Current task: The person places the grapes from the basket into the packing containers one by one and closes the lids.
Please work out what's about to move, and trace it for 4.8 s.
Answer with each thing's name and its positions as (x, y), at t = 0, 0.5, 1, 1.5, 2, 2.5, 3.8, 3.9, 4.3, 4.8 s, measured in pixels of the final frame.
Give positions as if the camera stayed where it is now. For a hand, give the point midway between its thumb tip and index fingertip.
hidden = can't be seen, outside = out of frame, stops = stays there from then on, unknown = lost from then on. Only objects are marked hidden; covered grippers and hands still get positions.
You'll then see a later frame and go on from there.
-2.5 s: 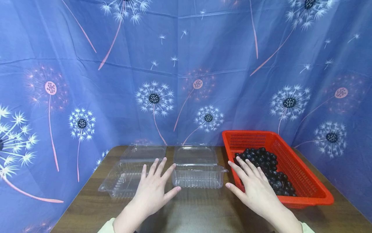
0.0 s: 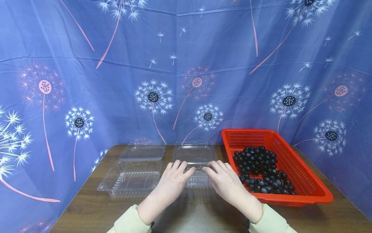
clear plastic clamshell container: (196, 167) (196, 168) (196, 169) (196, 171) (196, 172) (197, 174) (198, 177) stops
left hand: (194, 175) (194, 178) (195, 181) (193, 187) (193, 192) (194, 199) (196, 208) (196, 209) (195, 209) (192, 208)
right hand: (211, 174) (210, 176) (212, 180) (212, 186) (213, 192) (215, 199) (216, 208) (216, 208) (216, 209) (216, 213)

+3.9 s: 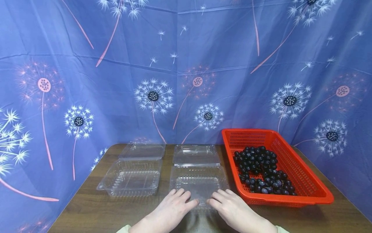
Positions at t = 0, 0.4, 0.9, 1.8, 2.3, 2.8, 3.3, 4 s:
left hand: (195, 209) (195, 209) (192, 208) (178, 193) (174, 191) stops
right hand: (216, 208) (216, 210) (216, 214) (212, 229) (212, 229) (213, 229) (213, 231) (215, 232)

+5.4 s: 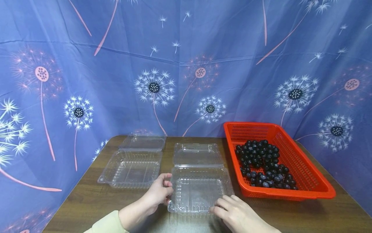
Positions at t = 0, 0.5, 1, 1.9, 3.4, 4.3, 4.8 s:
right hand: (215, 226) (215, 228) (214, 227) (212, 224) (228, 195) (249, 174) (254, 173)

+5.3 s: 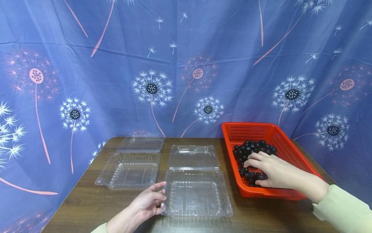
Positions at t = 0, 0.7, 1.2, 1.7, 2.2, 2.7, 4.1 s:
right hand: (255, 178) (255, 181) (254, 184) (252, 185) (256, 183) (260, 181) (267, 170)

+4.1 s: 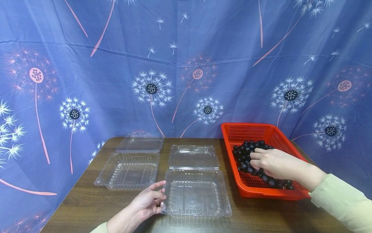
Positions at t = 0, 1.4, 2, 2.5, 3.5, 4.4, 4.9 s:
bunch of dark grapes: (262, 173) (261, 162) (258, 159) (254, 157) (244, 153) (230, 156) (221, 161)
right hand: (266, 170) (266, 152) (259, 147) (256, 143) (243, 140) (230, 143) (220, 151)

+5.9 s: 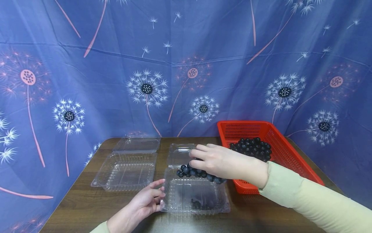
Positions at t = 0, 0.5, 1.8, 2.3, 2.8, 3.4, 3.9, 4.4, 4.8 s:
bunch of dark grapes: (202, 173) (199, 178) (199, 185) (199, 185) (197, 185) (196, 185) (196, 187) (196, 191) (196, 191)
right hand: (202, 163) (198, 170) (201, 178) (199, 179) (197, 179) (198, 178) (199, 182) (200, 184) (202, 180)

